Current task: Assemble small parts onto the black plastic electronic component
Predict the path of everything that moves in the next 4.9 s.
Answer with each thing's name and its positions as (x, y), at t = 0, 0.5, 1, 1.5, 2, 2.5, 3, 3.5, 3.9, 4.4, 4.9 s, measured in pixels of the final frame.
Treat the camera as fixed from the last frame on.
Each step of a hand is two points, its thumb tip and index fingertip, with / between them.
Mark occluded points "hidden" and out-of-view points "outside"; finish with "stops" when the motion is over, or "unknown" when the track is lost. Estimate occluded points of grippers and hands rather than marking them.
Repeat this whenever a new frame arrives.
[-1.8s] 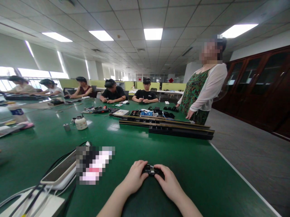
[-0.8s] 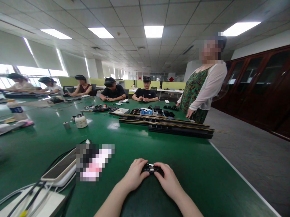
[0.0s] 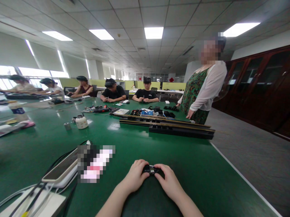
small gray metal part: (152, 169) (152, 169) (152, 169) (152, 170) (153, 170) (152, 169) (153, 168) (159, 162) (163, 160) (173, 157) (179, 156)
right hand: (157, 174)/(153, 167) (157, 173)/(154, 167) (157, 173)/(154, 167) (155, 177)/(152, 169) (154, 176)/(151, 171) (154, 175)/(151, 171) (154, 173)/(152, 169) (159, 165)/(158, 160) (165, 160)/(164, 156) (175, 158)/(174, 155) (181, 157)/(179, 155)

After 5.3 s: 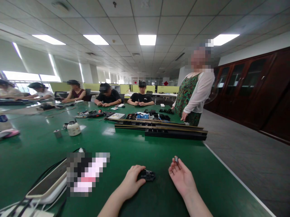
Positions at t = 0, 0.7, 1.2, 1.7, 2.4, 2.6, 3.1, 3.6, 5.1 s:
small gray metal part: (176, 159) (177, 159) (171, 159) (158, 163) (149, 175) (149, 175) (149, 174) (150, 173) (150, 171)
left hand: (143, 180)/(146, 169) (143, 181)/(146, 169) (144, 180)/(147, 169) (144, 181)/(147, 170) (144, 180)/(147, 169) (143, 180)/(146, 169) (144, 180)/(147, 169) (144, 179)/(147, 167) (148, 173)/(146, 161)
right hand: (177, 160)/(177, 158) (178, 160)/(177, 157) (172, 159)/(171, 158) (159, 165)/(159, 161) (151, 182)/(147, 176) (153, 183)/(148, 171) (154, 181)/(150, 171) (153, 179)/(151, 170) (153, 176)/(151, 168)

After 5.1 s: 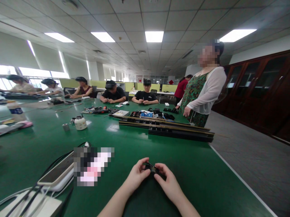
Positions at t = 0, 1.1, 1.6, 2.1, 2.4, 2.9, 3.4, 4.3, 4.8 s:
black plastic electronic component: (152, 170) (150, 174) stops
small gray metal part: (153, 169) (151, 175) (151, 176) (151, 176) (151, 176) (152, 174) (157, 167) (165, 161) (168, 162)
left hand: (151, 171)/(149, 159) (146, 162)/(153, 165) (146, 162)/(153, 166) (146, 162)/(153, 167) (147, 162)/(153, 167) (146, 161)/(152, 168) (145, 161)/(152, 168) stops
right hand: (156, 175)/(154, 166) (154, 181)/(149, 174) (153, 182)/(148, 177) (153, 182)/(149, 178) (153, 182)/(149, 178) (154, 180)/(150, 176) (158, 169)/(157, 164) (167, 162)/(166, 160) (170, 162)/(168, 160)

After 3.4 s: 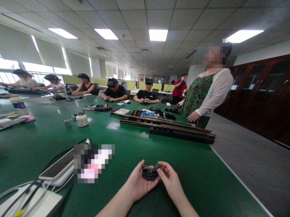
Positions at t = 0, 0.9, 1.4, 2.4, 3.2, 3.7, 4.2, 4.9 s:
small gray metal part: (157, 167) (166, 162) (168, 162) (169, 162) (166, 162) (165, 162) (161, 164) (153, 171)
right hand: (158, 169)/(157, 164) (168, 163)/(166, 160) (170, 162)/(169, 160) (171, 162)/(170, 160) (168, 163)/(167, 161) (167, 163)/(165, 160) (162, 165)/(161, 161) (154, 173)/(152, 169)

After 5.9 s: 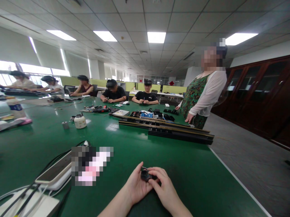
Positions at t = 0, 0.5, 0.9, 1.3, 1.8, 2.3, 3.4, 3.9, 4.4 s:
left hand: (145, 162)/(150, 170) (145, 162)/(150, 170) (145, 162)/(149, 170) (145, 163)/(152, 170) (144, 161)/(145, 162) (147, 176)/(147, 166) (144, 184)/(148, 171) stops
right hand: (151, 180)/(147, 175) (151, 183)/(146, 176) (152, 184)/(147, 176) (152, 184)/(148, 172) (152, 185)/(149, 174) (153, 185)/(149, 176) (152, 184)/(149, 179) stops

